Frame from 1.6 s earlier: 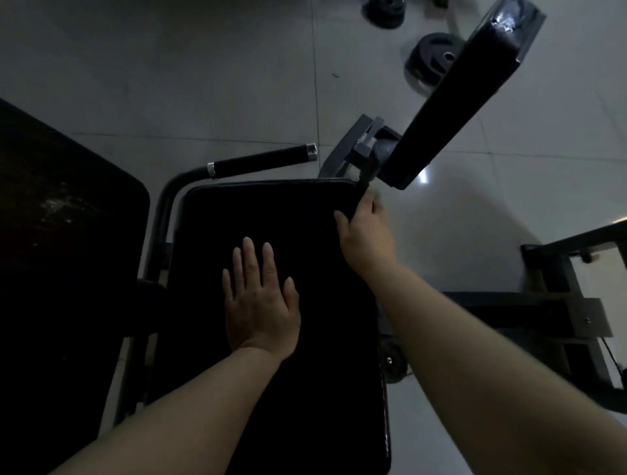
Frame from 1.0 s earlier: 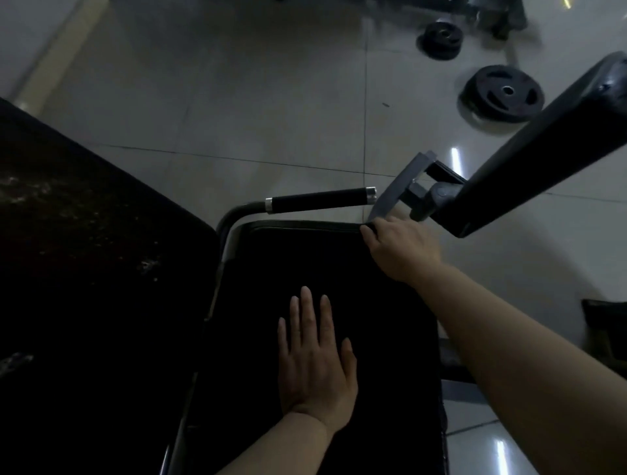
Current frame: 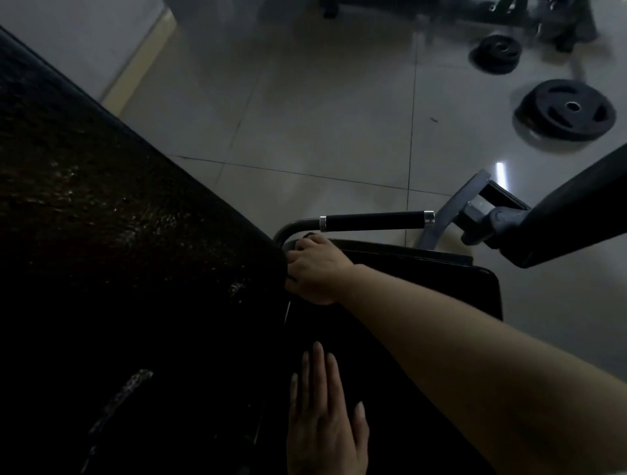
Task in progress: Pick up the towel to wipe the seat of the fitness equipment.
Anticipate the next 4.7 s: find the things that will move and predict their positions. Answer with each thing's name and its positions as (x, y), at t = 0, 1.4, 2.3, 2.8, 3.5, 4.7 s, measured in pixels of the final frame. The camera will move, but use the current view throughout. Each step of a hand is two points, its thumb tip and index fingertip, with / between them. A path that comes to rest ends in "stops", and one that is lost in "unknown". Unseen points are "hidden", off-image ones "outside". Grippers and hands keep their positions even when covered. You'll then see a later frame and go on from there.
dark brown towel: (302, 243) (351, 358) hidden hidden hidden hidden
left hand: (357, 413)/(326, 357) (306, 437)/(326, 430) unknown
right hand: (276, 276)/(283, 267) (377, 340)/(389, 306) unknown

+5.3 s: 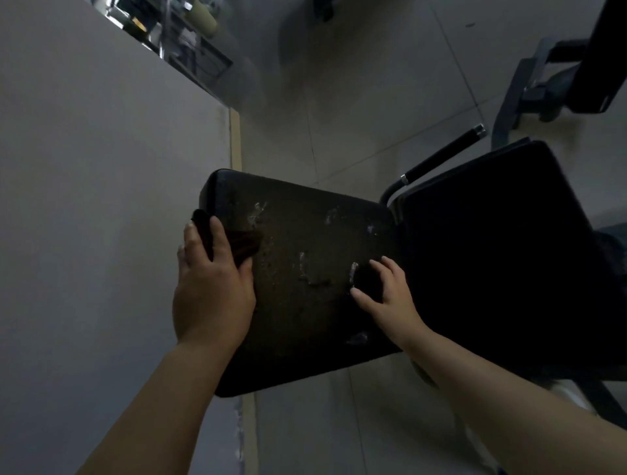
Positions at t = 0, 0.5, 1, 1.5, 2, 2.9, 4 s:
dark brown towel: (223, 240) (225, 258) (227, 214) (218, 259) (221, 180) (243, 179) (235, 309)
left hand: (249, 256)/(211, 215) (251, 293)/(224, 250) (249, 233)/(227, 190) (245, 284)/(214, 240) (245, 195)/(225, 158) (269, 200)/(258, 158) (271, 349)/(240, 300)
right hand: (351, 288)/(369, 258) (350, 303)/(368, 265) (346, 314)/(368, 266) (347, 314)/(367, 266) (346, 312)/(367, 263) (342, 319)/(373, 270) (343, 322)/(372, 270)

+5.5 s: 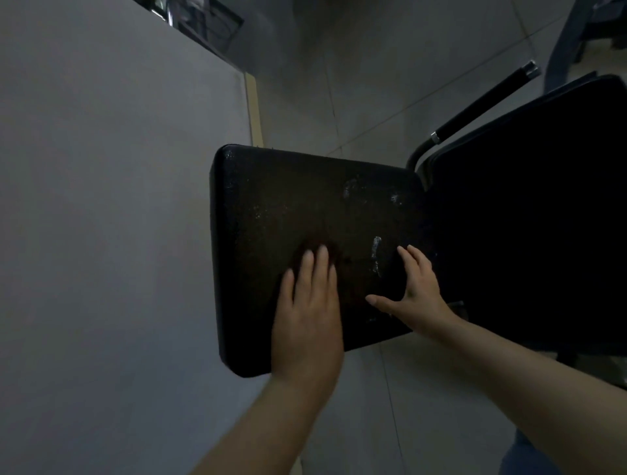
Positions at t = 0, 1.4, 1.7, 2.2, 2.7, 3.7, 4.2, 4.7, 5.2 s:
dark brown towel: (313, 264) (262, 159) (284, 150) (331, 211) (332, 305) (331, 268) (360, 239) (362, 164) (357, 196)
left hand: (333, 304)/(325, 258) (291, 180)/(262, 135) (299, 153)/(276, 150) (353, 239)/(348, 193) (334, 362)/(333, 299) (282, 196)/(279, 166) (291, 223)/(291, 205) (284, 212)/(289, 209) (290, 215)/(297, 207)
right hand: (365, 296)/(399, 243) (365, 298)/(400, 242) (365, 297)/(399, 240) (373, 293)/(397, 245) (401, 269)/(399, 248) (302, 305)/(315, 258) (339, 278)/(343, 231) (343, 180)/(346, 149) (327, 214)/(333, 178)

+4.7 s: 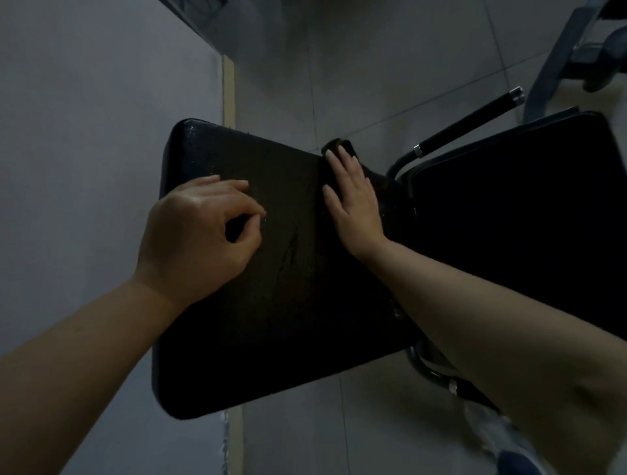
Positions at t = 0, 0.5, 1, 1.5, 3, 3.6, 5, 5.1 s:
dark brown towel: (348, 166) (341, 202) (331, 332) (358, 172) (370, 246) (405, 285) (396, 269) (376, 239)
left hand: (254, 211)/(261, 208) (262, 215)/(271, 206) (276, 262)/(285, 233) (283, 309)/(289, 274) (281, 221)/(284, 210) (276, 226)/(280, 208) (333, 285)/(337, 267) (335, 286)/(339, 269)
right hand: (325, 182)/(332, 147) (305, 218)/(315, 178) (298, 371)/(300, 320) (331, 199)/(340, 160) (351, 280)/(348, 241) (384, 313)/(385, 277) (371, 294)/(370, 259) (358, 267)/(355, 230)

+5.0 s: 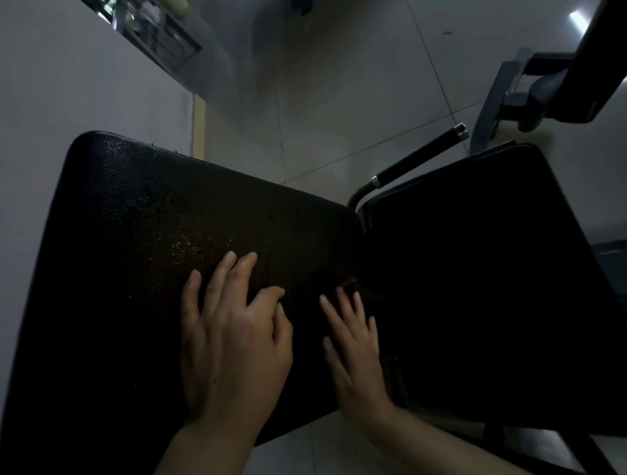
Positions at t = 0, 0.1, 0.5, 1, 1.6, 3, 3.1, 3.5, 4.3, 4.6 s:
dark brown towel: (348, 302) (323, 268) (315, 195) (374, 361) (378, 286) (368, 289) (359, 347) (359, 321) (373, 259) (352, 203)
left hand: (275, 322)/(280, 302) (277, 325)/(282, 304) (279, 310)/(281, 297) (280, 301)/(280, 283) (282, 300)/(280, 288) (285, 299)/(282, 284) (284, 300)/(282, 285) (283, 300)/(282, 283) (284, 310)/(281, 291) (283, 310)/(279, 294)
right hand: (320, 332)/(319, 291) (302, 301)/(300, 258) (309, 193)/(305, 178) (354, 390)/(365, 345) (366, 289)/(379, 263) (351, 306)/(357, 274) (330, 373)/(335, 332) (337, 333)/(346, 301) (367, 259)/(376, 240) (350, 206)/(352, 192)

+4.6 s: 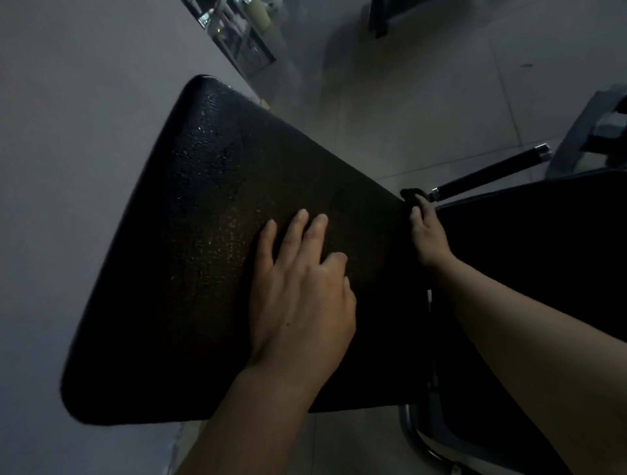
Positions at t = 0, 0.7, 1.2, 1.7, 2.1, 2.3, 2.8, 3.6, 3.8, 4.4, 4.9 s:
dark brown towel: (414, 204) (384, 190) (390, 186) (310, 126) (213, 66) (156, 76) (112, 137) (200, 121) (210, 121) (181, 166) (152, 257)
left hand: (341, 283)/(338, 267) (344, 286)/(341, 253) (342, 284)/(341, 257) (339, 277)/(349, 265) (328, 311)/(330, 299) (255, 261)/(259, 291) (196, 65)/(163, 70) (247, 119)/(174, 59) (232, 115)/(176, 85) (200, 146)/(154, 139) (188, 298)/(124, 246)
right hand: (413, 206)/(416, 193) (393, 184)/(381, 192) (372, 186)/(377, 160) (307, 132)/(295, 106) (204, 90)/(176, 47) (147, 112)/(118, 80) (239, 62)/(198, 85) (284, 225)/(321, 185) (306, 227)/(343, 194) (314, 250)/(345, 219) (319, 257)/(345, 231)

